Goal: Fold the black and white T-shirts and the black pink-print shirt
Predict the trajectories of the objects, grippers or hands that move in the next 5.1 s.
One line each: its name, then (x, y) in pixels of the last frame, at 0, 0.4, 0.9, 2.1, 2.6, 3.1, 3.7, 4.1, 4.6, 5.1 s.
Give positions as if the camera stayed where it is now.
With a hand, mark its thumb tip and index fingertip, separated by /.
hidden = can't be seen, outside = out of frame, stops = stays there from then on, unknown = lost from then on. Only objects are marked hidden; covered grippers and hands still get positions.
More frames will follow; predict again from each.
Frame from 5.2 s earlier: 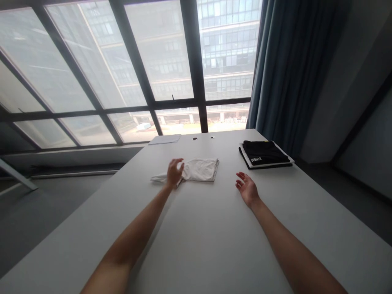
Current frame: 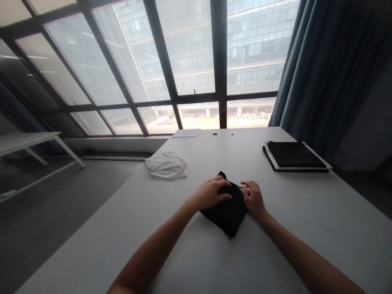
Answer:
black T-shirt with yellow and white graphic: (227, 208) (214, 196) hidden (144, 181) stops
plain black T-shirt: (295, 154) (295, 154) (295, 154) (289, 152) (222, 175) (199, 172) (176, 168) (169, 174) stops
white T-shirt: (274, 163) (274, 163) (274, 163) (274, 163) (274, 163) (274, 163) (293, 153) (292, 153) (225, 194) (226, 193)
left hand: (226, 197)/(229, 185) (187, 159)/(192, 162) unknown
right hand: (243, 187)/(239, 185) (251, 185)/(249, 182) (250, 187)/(246, 184) (274, 157)/(273, 159) (228, 193)/(224, 191) (241, 192)/(236, 190) (280, 161)/(281, 162) (276, 149)/(276, 153) (243, 178)/(239, 177) (249, 190)/(244, 190)

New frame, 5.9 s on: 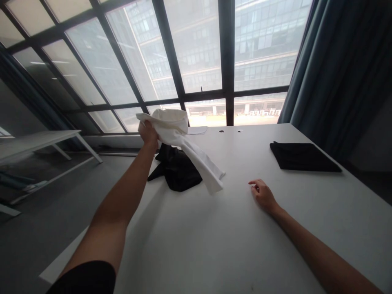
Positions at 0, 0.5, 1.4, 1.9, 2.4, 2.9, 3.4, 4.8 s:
white T-shirt: (181, 140) (187, 164) (176, 165) stops
black shirt with pink print: (303, 157) (303, 157) (303, 157) (301, 156) (244, 185) (244, 181) (176, 147) (173, 151)
left hand: (147, 118)/(150, 119) (194, 177)/(193, 164) (211, 183)/(214, 176) (213, 186)/(216, 179) (214, 181)/(218, 177) (227, 167)/(229, 166) (169, 121)/(163, 111) unknown
right hand: (253, 187)/(248, 185) (253, 188)/(248, 187) (277, 167)/(279, 160) (286, 163)/(285, 167) (244, 189)/(239, 185) (287, 181)/(285, 174) (279, 183)/(276, 178) (261, 188)/(259, 182)

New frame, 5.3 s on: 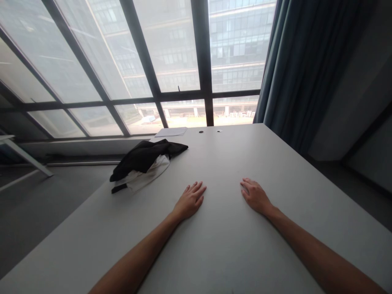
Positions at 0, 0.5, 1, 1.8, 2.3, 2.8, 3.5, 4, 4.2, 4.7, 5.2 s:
black shirt with pink print: (147, 157) (147, 157) (147, 157) (147, 157) (147, 157) (147, 157) (147, 157) (148, 156) (147, 161) (159, 167) (180, 174)
left hand: (202, 198)/(206, 187) (203, 198)/(207, 188) (203, 198)/(207, 188) (204, 198)/(207, 189) (203, 198)/(207, 189) (186, 177)/(189, 170) (153, 173)/(148, 163) (147, 167)/(145, 161) (174, 167)/(173, 160) (200, 185)/(197, 173) (216, 200)/(220, 189)

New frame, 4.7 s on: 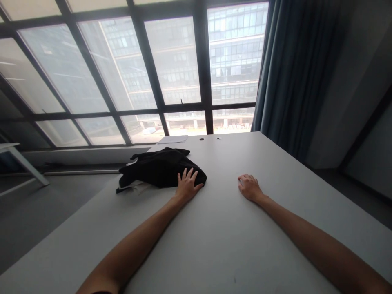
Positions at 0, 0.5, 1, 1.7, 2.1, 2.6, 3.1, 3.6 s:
black shirt with pink print: (163, 167) (182, 173) (197, 179) (210, 176) (223, 178) (222, 177) (222, 177) (223, 181)
left hand: (201, 184)/(199, 173) (217, 194)/(221, 184) (216, 193)/(222, 188) (215, 193)/(219, 182) (209, 188)/(210, 180) (202, 180)/(205, 176) (215, 199)/(219, 200) (200, 184)/(200, 181)
right hand: (240, 183)/(239, 180) (240, 183)/(238, 180) (236, 180)/(233, 177) (253, 174)/(246, 169) (263, 169)/(259, 163) (249, 171)/(247, 166) (242, 174)/(239, 173) (249, 171)/(248, 177)

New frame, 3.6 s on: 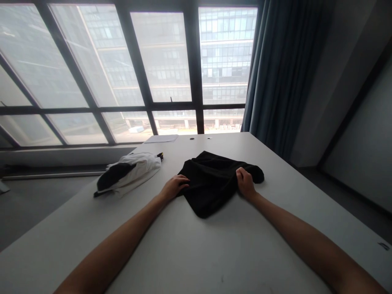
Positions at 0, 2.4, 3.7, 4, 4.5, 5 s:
black shirt with pink print: (213, 180) (208, 169) (225, 177) (225, 180) (223, 176) (217, 166)
left hand: (189, 184)/(189, 182) (180, 172)/(173, 166) (189, 162)/(192, 156) (226, 194)/(223, 178) (221, 197)/(226, 187) (190, 171)/(195, 165)
right hand: (238, 170)/(237, 177) (230, 164)/(228, 158) (233, 198)/(232, 202) (246, 166)/(244, 165) (244, 161)/(241, 158) (246, 174)/(247, 172)

